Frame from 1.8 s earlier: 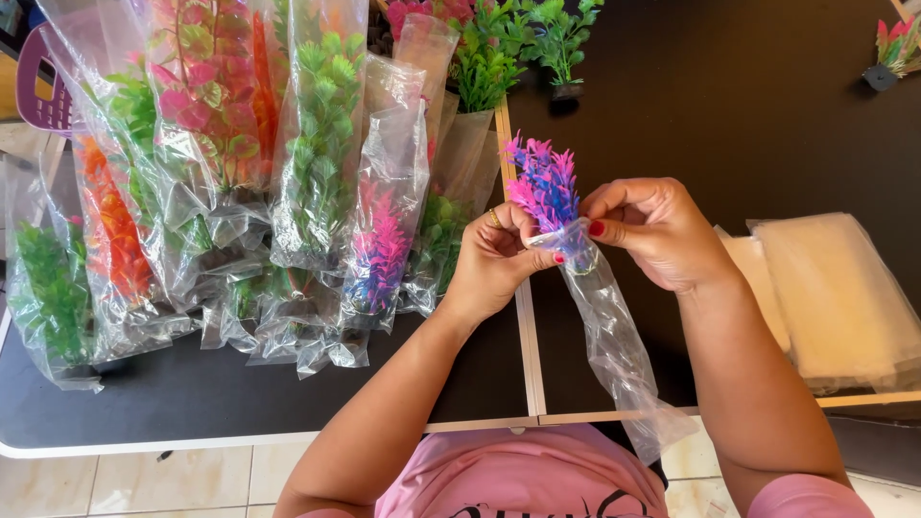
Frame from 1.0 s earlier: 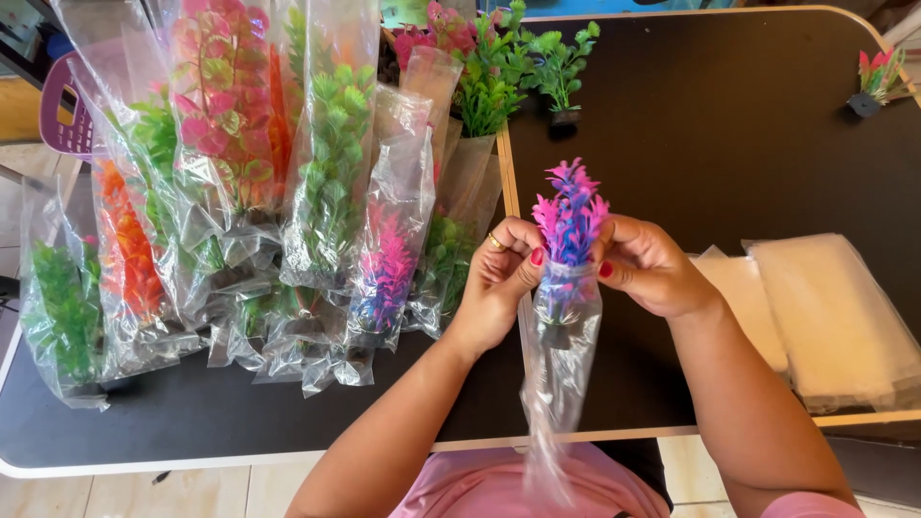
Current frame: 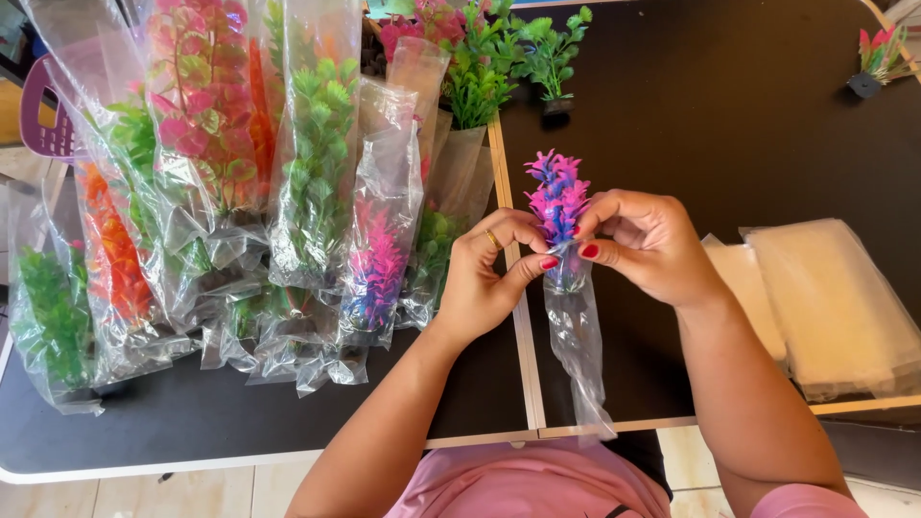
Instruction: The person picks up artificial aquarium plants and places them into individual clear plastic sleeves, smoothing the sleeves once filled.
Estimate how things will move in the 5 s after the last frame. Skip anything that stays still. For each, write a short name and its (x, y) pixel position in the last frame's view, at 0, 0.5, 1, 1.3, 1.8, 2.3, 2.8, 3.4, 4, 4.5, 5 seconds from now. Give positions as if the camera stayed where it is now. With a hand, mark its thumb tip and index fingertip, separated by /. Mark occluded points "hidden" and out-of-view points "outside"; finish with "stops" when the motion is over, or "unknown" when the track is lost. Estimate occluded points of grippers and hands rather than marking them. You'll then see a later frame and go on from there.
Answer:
pink and blue artificial plant: (560, 216) (566, 236) (556, 238) (547, 254) (550, 281) (560, 284) (565, 290) (611, 227) (651, 211) (589, 256) (565, 285)
small clear plastic sleeve: (576, 334) (596, 333) (548, 335) (532, 340) (536, 340) (563, 335) (570, 337) (586, 269) (613, 252) (575, 296) (558, 321)
left hand: (557, 257)/(546, 253) (563, 282)/(548, 269) (541, 247)/(533, 242) (534, 239)/(529, 241) (545, 243)/(543, 249) (539, 243)/(536, 251) (556, 253)/(552, 238) (567, 315)/(574, 265) (540, 319)/(558, 307) (561, 265)/(557, 227) (554, 254)/(549, 255)
right hand: (574, 248)/(580, 235) (588, 243)/(597, 231) (567, 266)/(573, 175) (560, 255)/(560, 211) (571, 260)/(571, 268) (565, 277)/(565, 242) (567, 267)/(569, 265) (659, 185)/(660, 193) (719, 172)/(710, 164) (631, 216)/(625, 209) (589, 226)/(588, 226)

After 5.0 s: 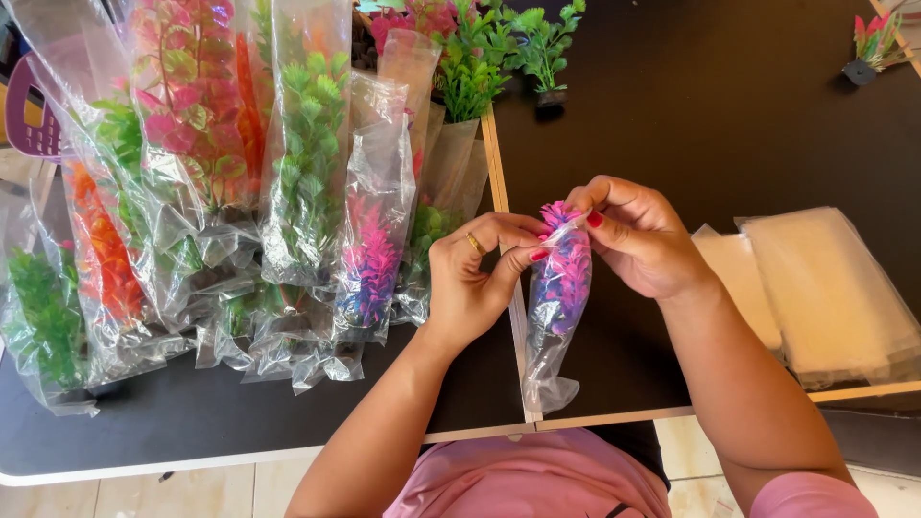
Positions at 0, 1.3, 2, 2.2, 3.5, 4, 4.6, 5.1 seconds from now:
pink and blue artificial plant: (561, 276) (601, 215) (588, 262) (595, 267) (597, 321) (587, 337) (566, 349) (554, 347)
small clear plastic sleeve: (554, 314) (589, 220) (639, 220) (646, 219) (633, 289) (611, 311) (594, 319) (585, 315)
left hand: (550, 245)/(545, 246) (510, 219)/(511, 207) (586, 312)/(594, 258) (593, 325)/(575, 287) (569, 384)/(552, 358) (564, 406)/(547, 371) (541, 410)/(522, 381) (530, 404)/(508, 382)
right hand: (585, 216)/(583, 216) (671, 145)/(653, 156) (721, 124)/(699, 115) (765, 96)/(743, 82) (786, 157)/(798, 154) (624, 254)/(606, 238) (655, 220)/(652, 213) (742, 181)/(752, 184)

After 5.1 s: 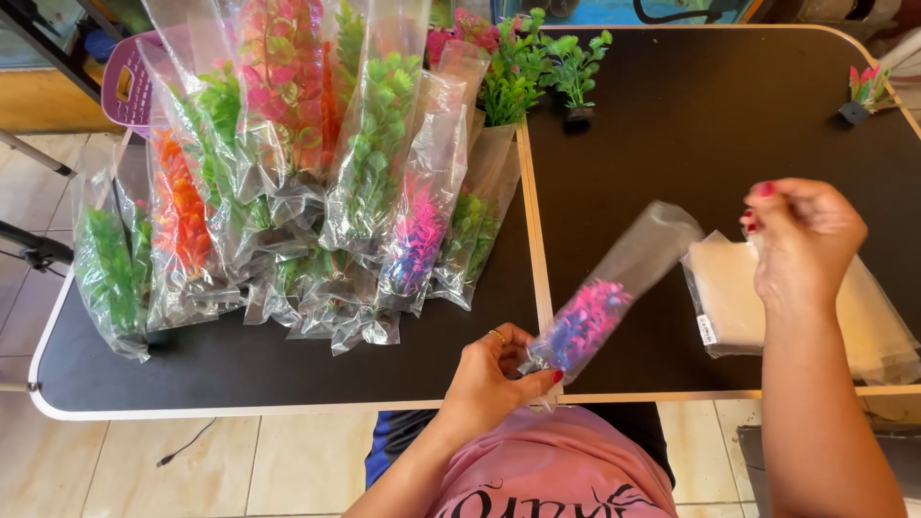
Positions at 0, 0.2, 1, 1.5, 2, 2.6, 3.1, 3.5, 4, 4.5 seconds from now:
pink and blue artificial plant: (581, 324) (569, 297) (475, 187) (466, 204) (470, 200) (470, 190) stops
small clear plastic sleeve: (612, 295) (592, 259) (483, 164) (475, 178) stops
long clear plastic sleeve: hidden hidden hidden hidden hidden hidden (809, 286) (825, 254) (820, 180) hidden
left hand: (556, 376)/(536, 356) (555, 354)/(534, 337) (497, 342)/(485, 320) (504, 346)/(502, 331) (504, 346)/(505, 335) (510, 341)/(515, 332) (516, 345)/(522, 338) (515, 345)/(521, 336) (515, 347)/(521, 338) (576, 354)/(547, 291)
right hand: (753, 191)/(762, 193) (660, 255)/(639, 242) (480, 165)/(505, 145) (463, 174)/(469, 177) (475, 172)/(498, 167) (772, 239)/(789, 216) (802, 272)/(802, 288) (864, 240)/(834, 232) outside unknown

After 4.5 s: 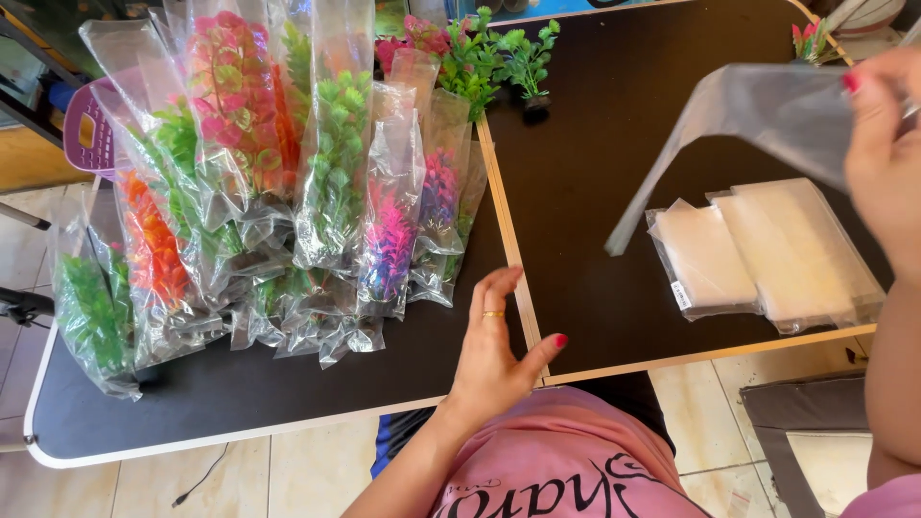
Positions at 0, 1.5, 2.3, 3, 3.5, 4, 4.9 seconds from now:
long clear plastic sleeve: hidden (601, 289) (562, 241) (568, 224) (581, 208) (558, 164) (590, 168)
left hand: (557, 335)/(521, 277) (556, 192)/(531, 174) (544, 218)/(543, 194) (553, 229)/(549, 217) (561, 227)/(546, 237) (547, 211)/(535, 215) (554, 220)/(555, 201)

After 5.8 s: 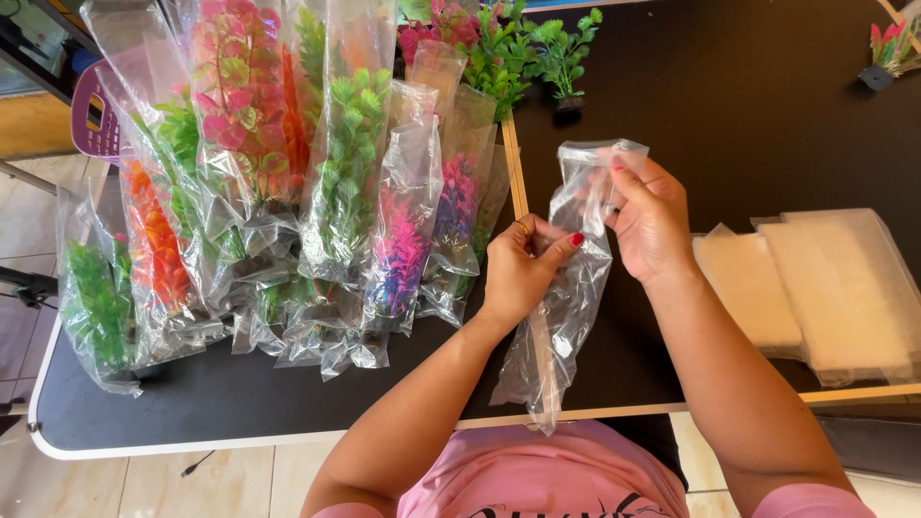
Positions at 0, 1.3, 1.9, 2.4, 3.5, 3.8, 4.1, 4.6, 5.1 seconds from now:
long clear plastic sleeve: (571, 281) (555, 317) (554, 323) (562, 314) (547, 309) (545, 317) (544, 316) (542, 318) (530, 324)
green fan-leaf artificial plant: (564, 60) (564, 60) (564, 60) (564, 60) (687, 45) (725, 78) (785, 137) (727, 134) (595, 145)
left hand: (581, 240)/(568, 244) (579, 252)/(568, 256) (584, 246)/(576, 251) (569, 240)/(564, 239) (554, 220)/(553, 220) (571, 230)/(552, 225) (580, 237)/(553, 227) (581, 236)/(555, 226) (577, 227)/(563, 203)
right hand: (609, 166)/(604, 152) (594, 181)/(593, 197) (586, 177)/(592, 196) (581, 103)/(591, 89) (652, 88)/(641, 72) (646, 141)/(654, 120) (647, 166)/(669, 144) (610, 200)/(623, 174) (583, 223)/(584, 197)

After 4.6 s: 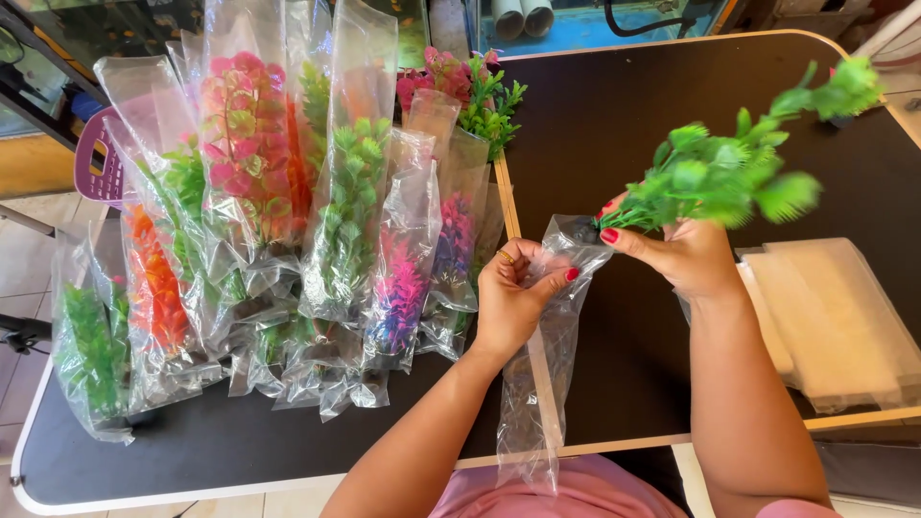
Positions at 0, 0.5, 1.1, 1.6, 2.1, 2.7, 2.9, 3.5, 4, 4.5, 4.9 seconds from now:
long clear plastic sleeve: (544, 353) (533, 359) (529, 372) (540, 378) (539, 376) (576, 370) (575, 377) (564, 379) (568, 377) (572, 367) (592, 367)
green fan-leaf artificial plant: (712, 176) (589, 186) (566, 202) (546, 200) (539, 204) (545, 203) (546, 202) (545, 216) (555, 212) (562, 218) (566, 215)
left hand: (580, 271)/(553, 261) (576, 263)/(561, 240) (570, 270)/(553, 247) (554, 255)/(540, 252) (539, 251)/(526, 256) (555, 260)/(541, 275) (558, 263)/(534, 265) (540, 255)/(530, 270) (551, 251)/(544, 254) (541, 245)/(539, 246) (553, 252)/(545, 251)
right hand: (605, 237)/(617, 212) (581, 259)/(581, 234) (570, 263)/(566, 243) (582, 266)/(592, 249) (594, 246)/(602, 248) (606, 219)/(609, 229) (606, 215)/(610, 224) (592, 223)/(598, 234) (588, 217)/(596, 224) (601, 218)/(606, 230) (622, 220)/(617, 231)

